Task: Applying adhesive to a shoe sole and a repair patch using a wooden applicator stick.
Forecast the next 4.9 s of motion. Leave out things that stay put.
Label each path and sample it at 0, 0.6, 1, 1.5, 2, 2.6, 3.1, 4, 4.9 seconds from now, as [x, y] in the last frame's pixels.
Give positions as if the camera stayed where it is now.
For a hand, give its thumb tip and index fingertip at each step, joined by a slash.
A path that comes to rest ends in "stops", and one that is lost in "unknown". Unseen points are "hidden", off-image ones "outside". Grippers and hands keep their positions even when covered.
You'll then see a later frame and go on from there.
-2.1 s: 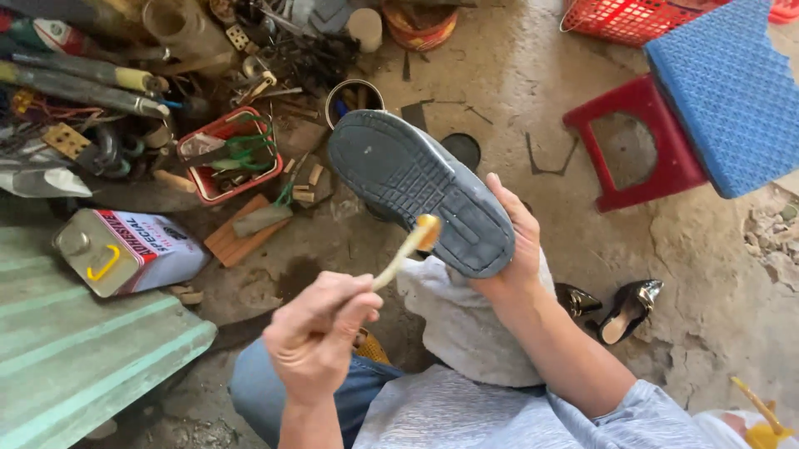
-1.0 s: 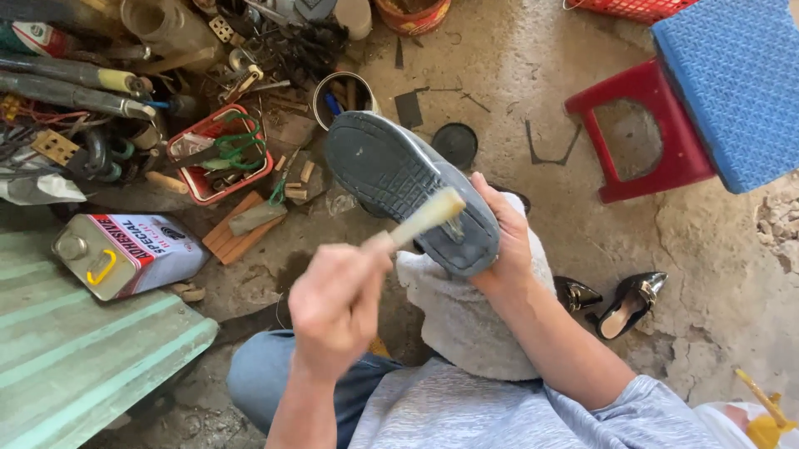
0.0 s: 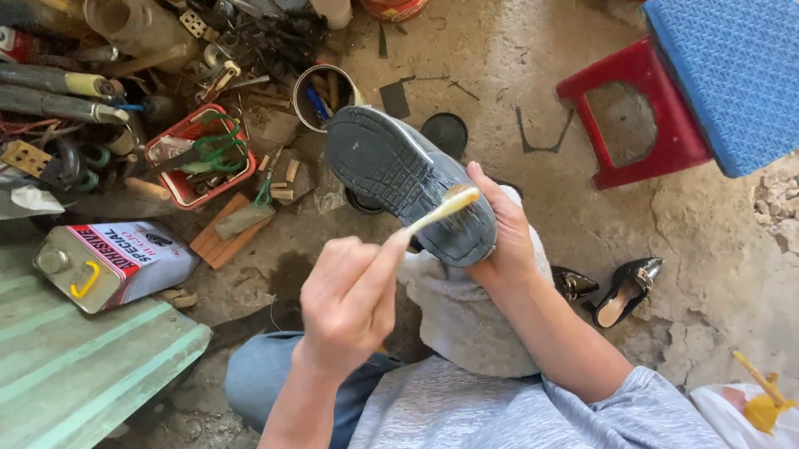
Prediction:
black shoe with gray treaded sole: [411, 185] [419, 177] [418, 166] [428, 165] [402, 196] [404, 195] [390, 206] [418, 176] [406, 182]
cream toothbrush-like glue applicator: [422, 223] [448, 272] [409, 224] [434, 258] [383, 287] [378, 257] [370, 228] [382, 254] [392, 241]
left hand: [394, 262]/[402, 234] [403, 310]/[427, 287] [377, 261]/[382, 234] [406, 308]/[420, 279] [359, 332]/[356, 307] [356, 299]/[359, 276] [350, 274]/[354, 247] [356, 297]/[355, 281] [378, 270]/[383, 246]
right hand: [469, 165]/[438, 172] [478, 163]/[445, 163] [494, 158]/[461, 157] [502, 158]/[464, 155] [477, 174]/[454, 187] [475, 171]/[459, 189] [457, 181]/[439, 191] [491, 168]/[463, 173] [471, 166]/[444, 170]

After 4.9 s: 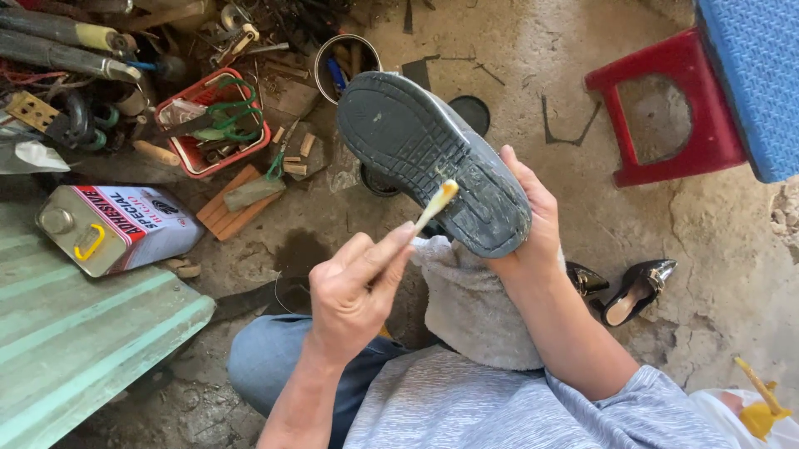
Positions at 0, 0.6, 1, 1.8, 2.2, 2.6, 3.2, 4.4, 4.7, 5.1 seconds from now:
black shoe with gray treaded sole: [434, 162] [444, 156] [446, 158] [424, 178] [425, 169] [429, 159] [432, 164] [424, 187] [412, 198] [406, 215]
cream toothbrush-like glue applicator: [422, 222] [432, 230] [445, 256] [437, 239] [432, 256] [451, 263] [413, 230] [388, 269] [374, 300] [382, 260]
left hand: [405, 251]/[413, 226] [421, 261]/[424, 234] [425, 281]/[433, 258] [393, 264]/[424, 240] [396, 285]/[420, 258] [422, 290]/[434, 272] [391, 251]/[403, 239] [361, 292]/[368, 274] [352, 328]/[354, 308] [356, 293]/[364, 268]
right hand: [504, 150]/[475, 152] [514, 146]/[484, 145] [507, 146]/[483, 148] [473, 155]/[453, 163] [487, 149]/[462, 157] [510, 150]/[474, 151] [507, 144]/[478, 151] [495, 162]/[470, 174] [482, 167]/[457, 183] [469, 180]/[445, 189]

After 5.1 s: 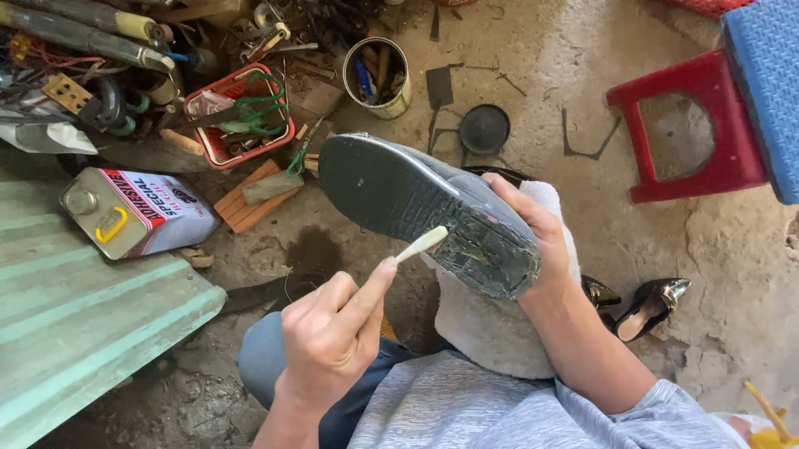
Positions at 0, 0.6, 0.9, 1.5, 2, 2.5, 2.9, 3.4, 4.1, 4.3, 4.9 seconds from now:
black shoe with gray treaded sole: [429, 213] [430, 212] [433, 209] [439, 195] [449, 178] [459, 169] [464, 164] [475, 167] [458, 175] [455, 177] [447, 194]
cream toothbrush-like glue applicator: [404, 254] [419, 191] [421, 198] [404, 218] [447, 231] [443, 237] [451, 255] [464, 268] [454, 260] [463, 270] [465, 316]
left hand: [376, 287]/[387, 261] [390, 220]/[405, 197] [377, 231]/[394, 209] [372, 245]/[393, 226] [425, 261]/[444, 242] [425, 270]/[430, 243] [436, 291]/[440, 265] [445, 302]/[450, 278] [426, 295]/[441, 265] [430, 307]/[453, 278] [432, 343]/[449, 318]
right hand: [494, 182]/[470, 189] [491, 186]/[476, 195] [499, 177]/[473, 183] [498, 166]/[483, 180] [515, 160]/[490, 171] [527, 159]/[493, 155] [536, 155]/[500, 158] [545, 166]/[530, 184] [510, 161]/[509, 187] [507, 160]/[505, 181] [498, 169]/[497, 190]

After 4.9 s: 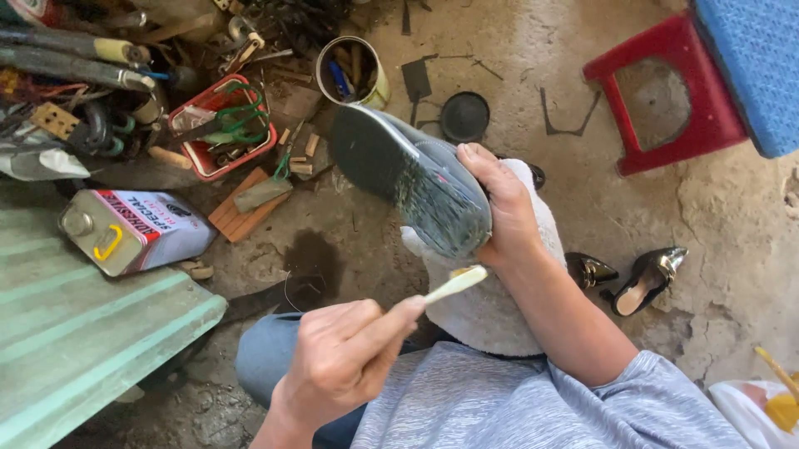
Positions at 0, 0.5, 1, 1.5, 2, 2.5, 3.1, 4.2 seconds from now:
black shoe with gray treaded sole: [415, 180] [413, 179] [486, 133] [489, 126] [483, 128] [450, 155] [432, 173] [434, 160]
cream toothbrush-like glue applicator: [436, 294] [356, 201] [379, 181] [374, 171] [373, 165] [339, 180] [426, 189] [415, 222]
left hand: [406, 324]/[419, 297] [337, 244]/[350, 224] [372, 193]/[373, 205] [371, 185]/[374, 178] [366, 181]/[369, 184] [329, 190]/[336, 182] [404, 220]/[409, 199] [393, 249]/[407, 242]
right hand: [462, 149]/[463, 170] [476, 151]/[472, 164] [562, 132]/[523, 118] [564, 122]/[528, 121] [560, 123]/[524, 126] [533, 145]/[503, 145] [504, 150]/[476, 155] [509, 140]/[483, 146]

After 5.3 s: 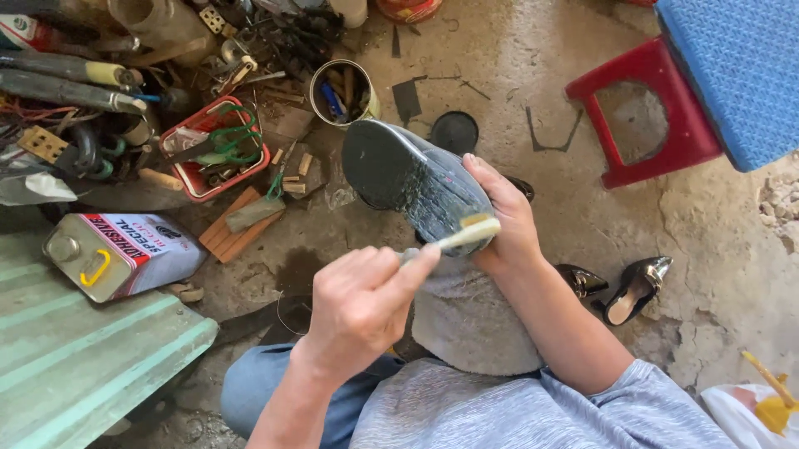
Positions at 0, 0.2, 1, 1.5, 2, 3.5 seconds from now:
black shoe with gray treaded sole: [417, 186] [421, 182] [436, 168] [431, 180] [431, 168] [458, 151]
cream toothbrush-like glue applicator: [447, 243] [441, 263] [392, 271] [418, 242] [381, 239] [438, 295]
left hand: [411, 268]/[435, 250] [405, 289]/[425, 264] [372, 300]/[379, 276] [397, 276]/[407, 250] [361, 270]/[365, 251] [420, 316]/[437, 300]
right hand: [468, 159]/[458, 169] [473, 155]/[453, 162] [510, 154]/[479, 153] [505, 163]/[469, 162] [506, 155]/[475, 157] [518, 148]/[515, 159]

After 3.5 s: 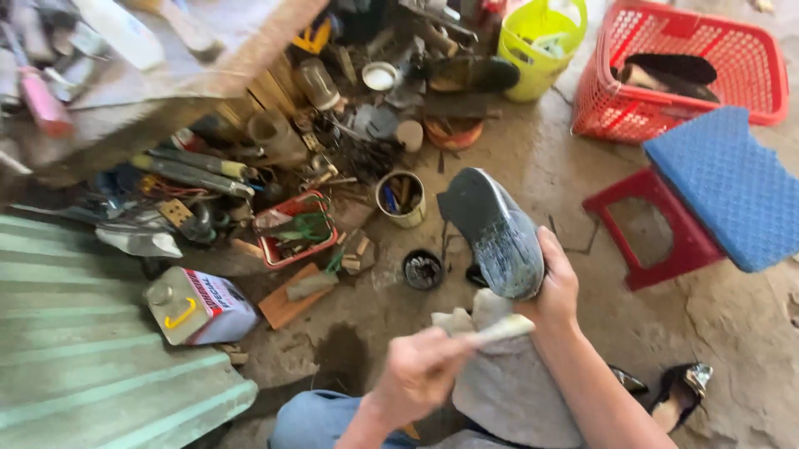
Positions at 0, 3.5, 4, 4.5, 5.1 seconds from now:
cream toothbrush-like glue applicator: [481, 337] hidden [348, 309] [421, 270] [429, 279]
black loafer with smooth dark sole: [472, 74] [480, 80] [514, 157] [558, 257] [528, 237]
right hand: [542, 234]/[540, 241] [431, 76]/[427, 72] [543, 116]/[550, 121] [612, 257]/[592, 265] [549, 264]/[555, 260]

